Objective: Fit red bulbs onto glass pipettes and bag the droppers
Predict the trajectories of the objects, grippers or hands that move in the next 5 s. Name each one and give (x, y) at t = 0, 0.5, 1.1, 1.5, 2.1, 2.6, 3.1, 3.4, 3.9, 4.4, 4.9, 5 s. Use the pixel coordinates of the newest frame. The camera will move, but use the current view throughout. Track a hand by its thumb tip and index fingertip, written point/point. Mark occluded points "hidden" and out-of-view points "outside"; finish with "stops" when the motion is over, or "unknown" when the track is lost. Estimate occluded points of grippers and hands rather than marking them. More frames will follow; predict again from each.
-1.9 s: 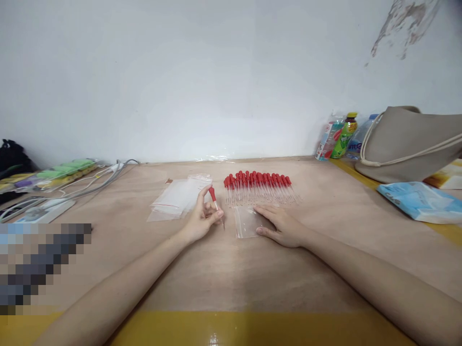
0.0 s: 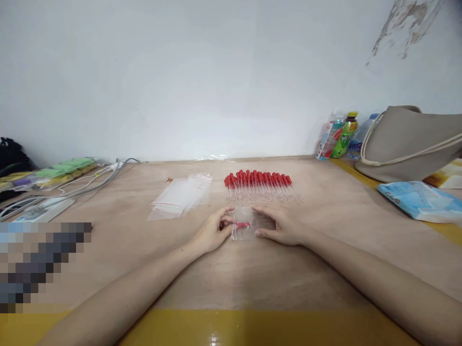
red-bulb glass dropper: hidden hidden (227, 188) (207, 197) (227, 210) (249, 219) stops
red-bulb glass dropper: hidden hidden hidden hidden hidden hidden hidden (228, 187) (211, 190) (216, 206) (240, 217) (243, 217)
left hand: (238, 225)/(236, 209) (225, 202)/(225, 199) (232, 173)/(228, 174) (202, 186)/(199, 182) (219, 208)/(216, 204) (236, 220)/(237, 211) (231, 179)/(226, 179) (237, 171)/(232, 173) (202, 179)/(203, 176) (205, 198)/(204, 196) (230, 219)/(230, 213) (231, 218)/(233, 215)

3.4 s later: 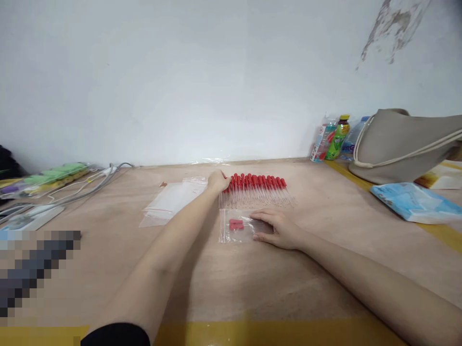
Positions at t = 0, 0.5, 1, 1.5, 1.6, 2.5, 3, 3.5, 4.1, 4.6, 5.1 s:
red-bulb glass dropper: (223, 191) (205, 195) (210, 211) (235, 222) (237, 221) (242, 217) (243, 217) (242, 217) (243, 217) hidden hidden
red-bulb glass dropper: hidden hidden hidden hidden hidden (232, 189) (227, 178) (198, 210) (220, 229) (239, 231) (241, 230)
left hand: (232, 175)/(228, 177) (195, 184)/(197, 180) (199, 203)/(198, 201) (224, 224)/(225, 218) (225, 224)/(228, 220) (240, 184)/(234, 186) (227, 173)/(228, 180) (203, 210)/(190, 196) (216, 234)/(215, 225) (224, 234)/(221, 225) (217, 212)/(216, 210)

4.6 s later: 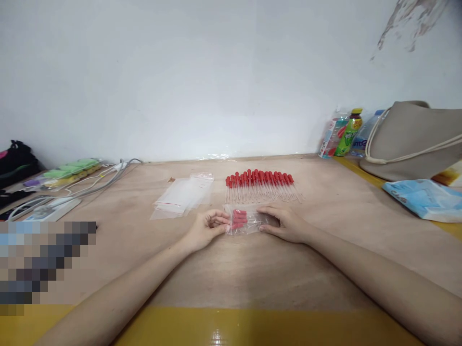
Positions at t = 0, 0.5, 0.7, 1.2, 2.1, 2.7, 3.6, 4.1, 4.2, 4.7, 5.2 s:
clear zip bag: (248, 219) (246, 219) (246, 219) (247, 219) (246, 219) (247, 217) (248, 219) (246, 223) (246, 224) (246, 225) (238, 234)
red-bulb glass dropper: hidden hidden hidden (234, 177) (216, 218) (216, 223) (233, 223) (247, 231) (247, 232) (249, 234) (242, 243)
left hand: (231, 228)/(228, 219) (224, 206)/(222, 205) (232, 185)/(230, 185) (236, 173)/(235, 180) (217, 218)/(207, 208) (218, 225)/(207, 222) (224, 226)/(225, 216) (232, 232)/(226, 227) (234, 235)/(227, 229) (230, 233)/(225, 212) (230, 233)/(227, 224)
right hand: (261, 229)/(255, 212) (261, 229)/(256, 212) (261, 229)/(255, 212) (261, 229)/(255, 213) (262, 229)/(256, 213) (262, 228)/(257, 211) (261, 232)/(254, 213) (262, 234)/(253, 216) (263, 236)/(253, 216) (264, 240)/(252, 216) (260, 240)/(248, 218)

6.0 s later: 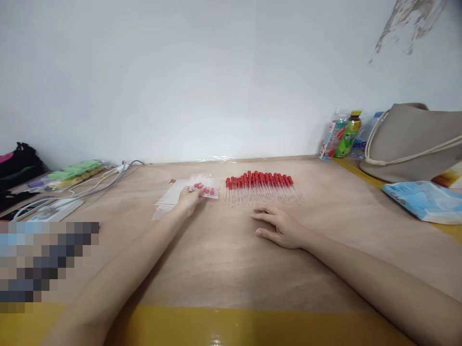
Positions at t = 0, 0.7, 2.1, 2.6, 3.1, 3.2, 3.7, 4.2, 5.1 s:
left hand: (206, 189)/(201, 187) (177, 196)/(174, 199) (228, 225)/(230, 226) (230, 231)/(237, 223) (238, 236)/(236, 229) (238, 233)/(237, 235) (236, 246)/(248, 224) (220, 203)/(223, 206) (209, 181)/(203, 171)

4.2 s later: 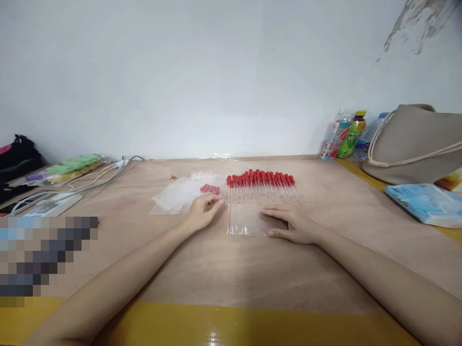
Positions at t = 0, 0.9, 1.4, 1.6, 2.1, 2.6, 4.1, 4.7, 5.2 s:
red-bulb glass dropper: hidden (213, 188) (231, 216) (237, 219) (243, 223) (251, 226) stops
red-bulb glass dropper: hidden hidden hidden hidden hidden hidden (229, 190) (210, 178) (220, 212)
left hand: (221, 201)/(223, 204) (210, 179)/(204, 168) (223, 216)/(218, 210) (227, 220)/(226, 214) (232, 224)/(228, 217) (237, 227)/(239, 223) (224, 181)/(224, 178) (213, 170)/(213, 168) (213, 203)/(207, 204)

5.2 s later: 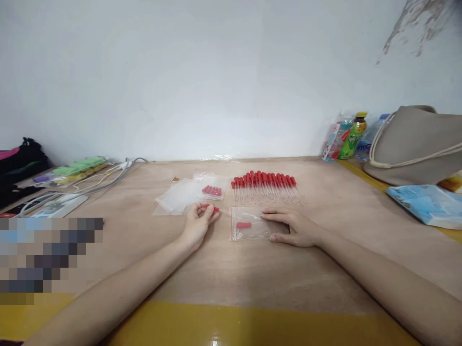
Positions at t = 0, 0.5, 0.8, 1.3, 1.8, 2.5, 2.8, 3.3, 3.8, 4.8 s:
red-bulb glass dropper: (222, 212) (251, 220) (255, 225) (256, 227) (255, 224) stops
red-bulb glass dropper: hidden hidden hidden (234, 191) (233, 190) (217, 203) (214, 204) (234, 212) (249, 219) (253, 218)
left hand: (215, 204)/(209, 205) (240, 224)/(239, 220) (246, 232)/(255, 221) (241, 228)/(252, 225) (236, 185)/(232, 183) (207, 195)/(205, 193) (203, 196)/(200, 194) (228, 209)/(225, 206) (236, 217)/(238, 217) (245, 185)/(236, 181)

